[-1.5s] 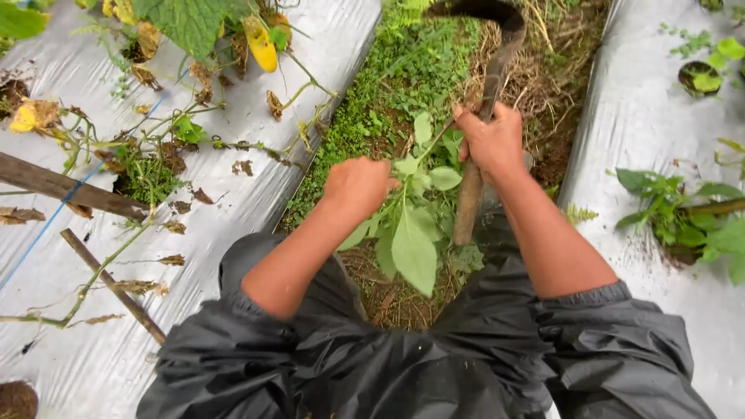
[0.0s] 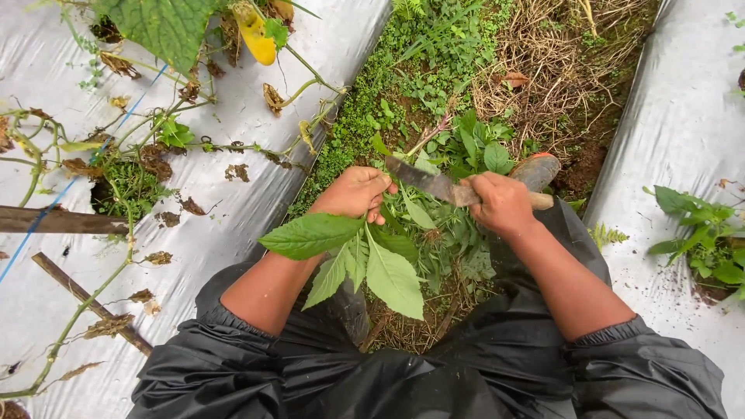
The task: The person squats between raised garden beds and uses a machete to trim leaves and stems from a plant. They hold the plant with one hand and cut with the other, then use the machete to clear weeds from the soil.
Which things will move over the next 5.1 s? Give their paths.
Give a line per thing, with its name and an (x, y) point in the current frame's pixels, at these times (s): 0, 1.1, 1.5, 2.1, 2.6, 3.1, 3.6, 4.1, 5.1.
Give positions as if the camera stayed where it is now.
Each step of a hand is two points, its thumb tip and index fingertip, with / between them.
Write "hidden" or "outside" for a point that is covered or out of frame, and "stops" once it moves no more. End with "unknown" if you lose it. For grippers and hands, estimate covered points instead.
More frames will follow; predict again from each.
curved machete with wooden handle: (448, 190) (456, 190) (460, 179) (487, 144) (465, 174) (462, 171) (467, 163) (476, 155) (497, 137)
leafy green plant stalk: (367, 215) (373, 205) (377, 210) (376, 210) (379, 196) (374, 193) (381, 182) (378, 187) (379, 196)
left hand: (386, 179)/(393, 195) (381, 171)/(394, 169) (392, 178)/(408, 180) (391, 178)/(406, 177) (395, 184)/(382, 160) (390, 180)/(386, 176) (379, 163)/(383, 155) (378, 162)/(387, 150) (396, 201)/(393, 171)
right hand: (469, 191)/(468, 186) (476, 183)/(478, 182) (484, 179)/(482, 176) (507, 164)/(511, 168) (481, 180)/(490, 193) (481, 185)/(491, 198) (479, 177)/(490, 199) (481, 178)/(477, 180) (487, 169)/(489, 162)

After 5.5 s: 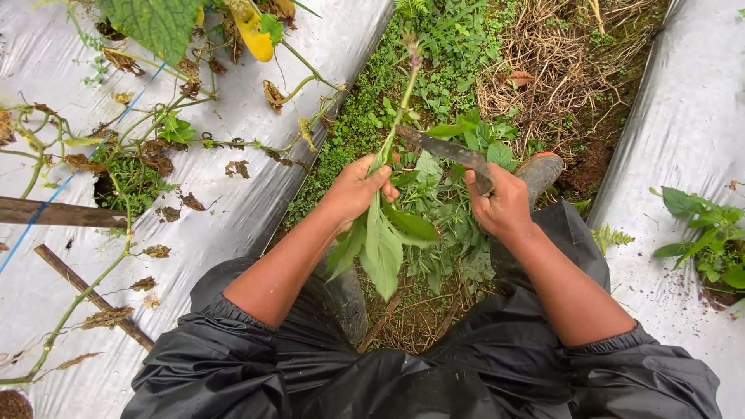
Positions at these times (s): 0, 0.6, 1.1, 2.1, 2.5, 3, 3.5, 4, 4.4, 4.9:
curved machete with wooden handle: (458, 155) (444, 180) (481, 135) (505, 126) (465, 180) (451, 195) (449, 189) (463, 166) (464, 164) (455, 168)
leafy green plant stalk: (380, 184) (374, 204) (369, 204) (371, 194) (373, 185) (372, 189) (374, 191) (375, 189) (386, 181) (377, 159)
left hand: (385, 170)/(394, 166) (387, 169)/(400, 176) (388, 169)/(401, 177) (382, 167)/(394, 173) (382, 170)/(384, 163) (384, 186)/(388, 182) (386, 187)/(389, 186) (390, 189)/(386, 181) (387, 171)/(392, 163) (382, 188)/(376, 164)
right hand: (468, 167)/(473, 185) (463, 180)/(462, 173) (497, 159)/(500, 155) (522, 164)/(524, 164) (485, 177)/(489, 180) (476, 186)/(478, 182) (471, 184)/(477, 183) (481, 177)/(486, 178) (484, 178)/(484, 183) (477, 184)/(476, 187)

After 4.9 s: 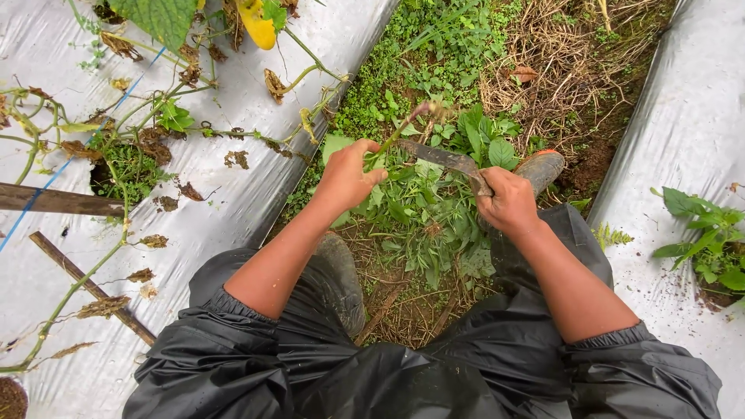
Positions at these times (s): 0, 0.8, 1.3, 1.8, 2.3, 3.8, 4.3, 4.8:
curved machete with wooden handle: (458, 163) (464, 161) (465, 157) (461, 168) (451, 180) (449, 197) (449, 185) (481, 161)
leafy green plant stalk: (380, 151) (381, 176) (377, 156) (376, 150) (375, 162) (372, 174) (375, 181) (379, 189)
left hand: (384, 182)/(378, 157) (374, 146)/(392, 137) (381, 154)/(377, 132) (378, 144)/(381, 137) (380, 161)/(378, 152) (380, 169)/(381, 164) (384, 169)/(384, 163) (389, 183)/(385, 168)
right hand: (480, 179)/(478, 183) (473, 178)/(473, 185) (475, 174)/(482, 190) (472, 176)/(483, 192) (468, 182)/(471, 181) (471, 183)/(471, 181) (473, 174)/(479, 175) (492, 174)/(502, 167)

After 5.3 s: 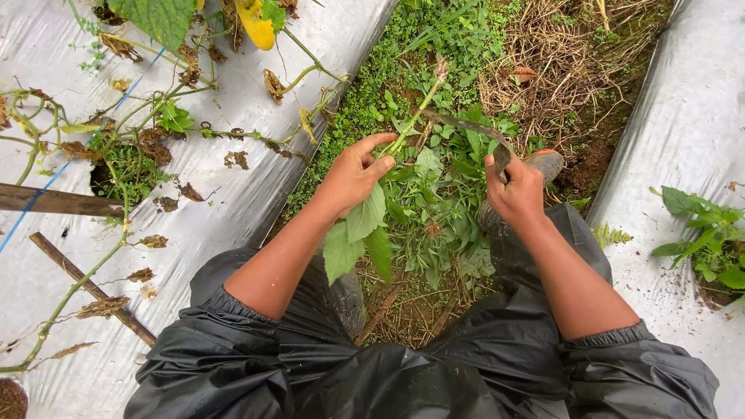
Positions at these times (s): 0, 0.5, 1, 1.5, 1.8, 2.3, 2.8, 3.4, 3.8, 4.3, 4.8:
curved machete with wooden handle: (485, 132) (493, 136) (494, 136) (500, 132) (493, 136) (486, 140) (461, 160) (449, 184) (448, 187) (460, 159) (454, 173)
leafy green plant stalk: (380, 169) (376, 156) (384, 150) (384, 140) (378, 123) (386, 114) (406, 121) (411, 130) (411, 133) (427, 138) (409, 127)
left hand: (388, 160)/(391, 137) (376, 157)/(380, 146) (388, 148)/(386, 142) (371, 152)/(391, 144) (386, 162)/(382, 146) (385, 171)/(393, 143) (384, 163)/(386, 138) (389, 165)/(395, 160) (391, 168)/(397, 163) (402, 170)/(406, 166) (390, 157)/(396, 152)
right hand: (492, 153)/(494, 174) (491, 159)/(481, 162) (491, 160)/(483, 158) (497, 159)/(485, 160) (492, 161)/(480, 160) (487, 163)/(479, 162) (473, 172)/(477, 176) (467, 180)/(467, 174) (471, 175)/(469, 168) (483, 175)/(481, 167) (472, 173)/(471, 169)

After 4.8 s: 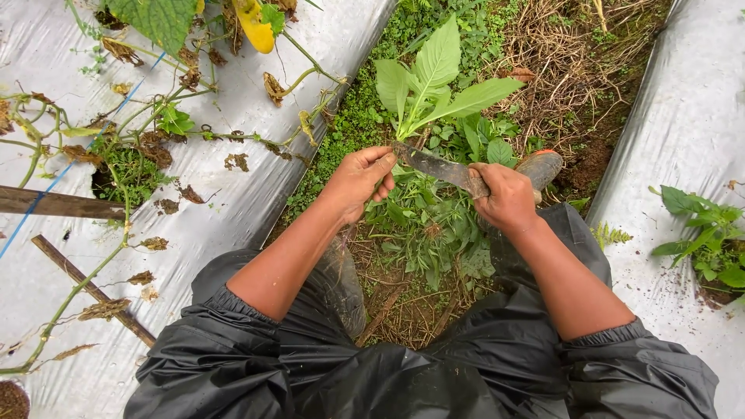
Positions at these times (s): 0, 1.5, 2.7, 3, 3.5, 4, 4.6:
curved machete with wooden handle: (453, 173) (447, 184) (469, 155) (471, 147) (447, 182) (446, 185) (501, 125)
leafy green plant stalk: (407, 128) (408, 137) (406, 157) (410, 140) (408, 138) (411, 135) (414, 151)
left hand: (389, 158)/(395, 152) (384, 159)/(390, 155) (398, 174)/(404, 168) (394, 162)/(402, 161) (387, 163)/(396, 160) (397, 172)/(394, 169) (402, 172)/(400, 170)
right hand: (471, 174)/(470, 170) (465, 176)/(466, 172) (487, 171)/(483, 160) (489, 166)/(485, 164) (463, 177)/(463, 173) (467, 175)/(465, 168) (509, 152)/(511, 149)

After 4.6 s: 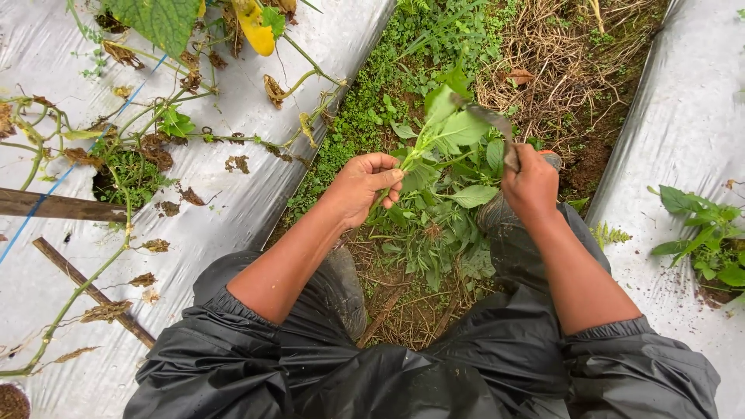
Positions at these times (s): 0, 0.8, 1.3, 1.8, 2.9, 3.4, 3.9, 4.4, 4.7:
curved machete with wooden handle: (501, 126) (445, 181) (457, 168) (465, 157) (447, 180) (447, 181) (447, 187) (471, 141) (478, 139)
leafy green plant stalk: (414, 152) (401, 151) (400, 159) (395, 148) (414, 141) (412, 142) (414, 142) (407, 157) (396, 153)
left hand: (402, 173)/(401, 171) (387, 161)/(391, 160) (394, 164)/(401, 162) (390, 155)/(392, 150) (393, 164)/(402, 164) (395, 165)/(397, 169) (399, 165)/(399, 170) (401, 163)/(409, 162) (396, 159)/(401, 152)
right hand: (508, 153)/(510, 150) (467, 182)/(463, 173) (478, 171)/(475, 164) (478, 169)/(481, 174) (468, 175)/(465, 168) (466, 174)/(464, 170) (465, 175)/(464, 168) (482, 161)/(482, 162) (485, 159)/(490, 172)

